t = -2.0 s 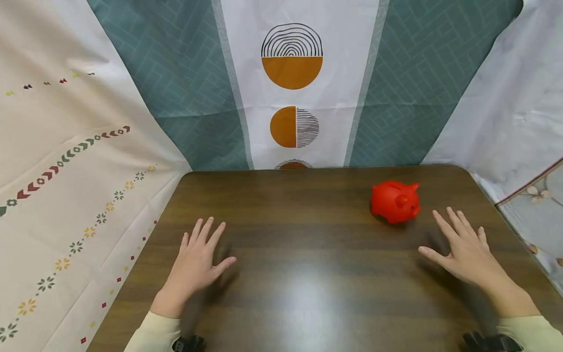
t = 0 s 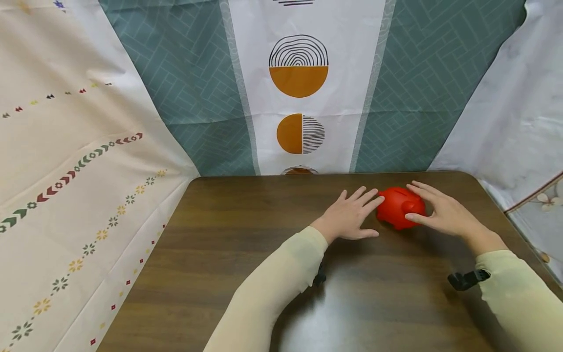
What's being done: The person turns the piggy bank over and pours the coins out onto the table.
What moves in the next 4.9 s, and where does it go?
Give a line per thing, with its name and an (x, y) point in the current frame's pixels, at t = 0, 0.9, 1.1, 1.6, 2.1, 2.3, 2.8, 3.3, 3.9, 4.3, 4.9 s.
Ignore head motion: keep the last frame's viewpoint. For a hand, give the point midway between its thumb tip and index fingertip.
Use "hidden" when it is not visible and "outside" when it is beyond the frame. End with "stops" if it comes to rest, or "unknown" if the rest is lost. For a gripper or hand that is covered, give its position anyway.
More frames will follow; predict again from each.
red piggy bank: (399, 208) (398, 209) (396, 209) (384, 213) (367, 217) (357, 218) (331, 223) (315, 226) (313, 227) (314, 226) (310, 223)
left hand: (380, 216) (390, 222) (388, 223) (373, 228) (356, 231) (346, 232) (322, 230) (314, 228) (309, 228) (309, 228) (304, 221)
right hand: (405, 202) (401, 204) (399, 205) (385, 209) (368, 212) (358, 214) (331, 220) (314, 224) (312, 222) stops

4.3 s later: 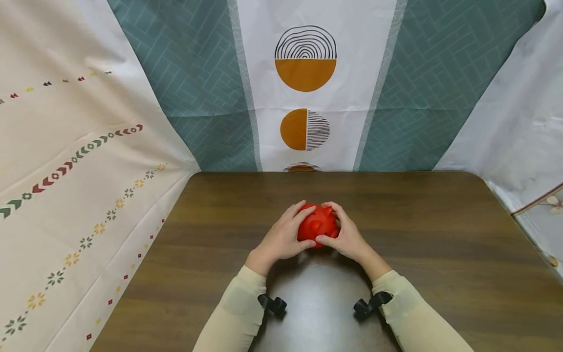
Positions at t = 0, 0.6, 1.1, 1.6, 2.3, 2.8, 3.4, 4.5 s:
red piggy bank: (318, 225) (314, 221) (315, 220) (315, 219) (313, 217) (314, 218) (310, 213) (314, 213)
left hand: (312, 226) (308, 220) (307, 217) (306, 213) (304, 210) (309, 215) (304, 207) (304, 204)

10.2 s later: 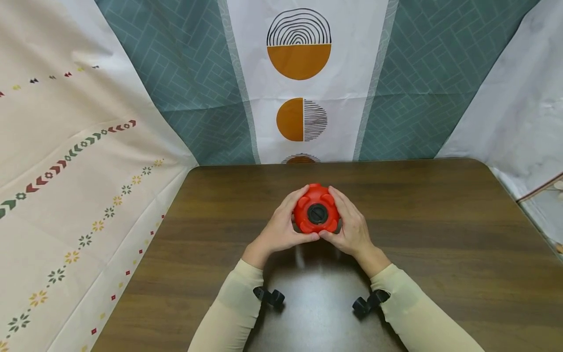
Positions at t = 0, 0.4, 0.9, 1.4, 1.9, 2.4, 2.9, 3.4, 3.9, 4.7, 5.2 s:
right hand: (322, 211) (319, 211) (318, 210) (310, 214) (312, 214) stops

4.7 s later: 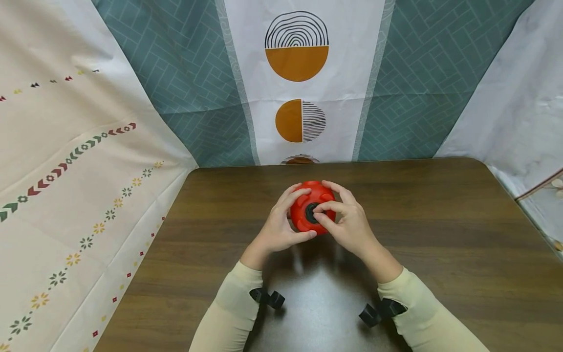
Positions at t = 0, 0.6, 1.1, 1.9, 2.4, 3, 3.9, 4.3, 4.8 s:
red piggy bank: (312, 208) (313, 210) (313, 212) (314, 217) (314, 220) (316, 222) (317, 231) (317, 236) (317, 239)
black round plug: (314, 213) (315, 215) (315, 217) (316, 222) (317, 225) (318, 226) (320, 235) (319, 239) (319, 242)
right hand: (313, 215) (313, 217) (314, 219) (314, 225) (316, 229) (317, 229) (317, 238) (316, 242) (315, 246)

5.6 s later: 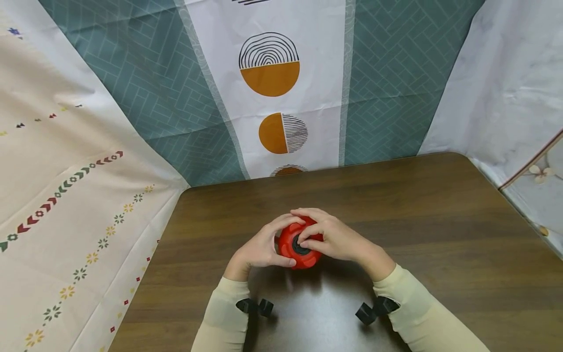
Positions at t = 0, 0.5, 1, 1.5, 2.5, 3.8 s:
black round plug: (301, 244) (298, 238) (298, 238) (298, 239) (298, 239) (366, 232)
right hand: (298, 247) (294, 241) (294, 242) (294, 243) (295, 243) (364, 236)

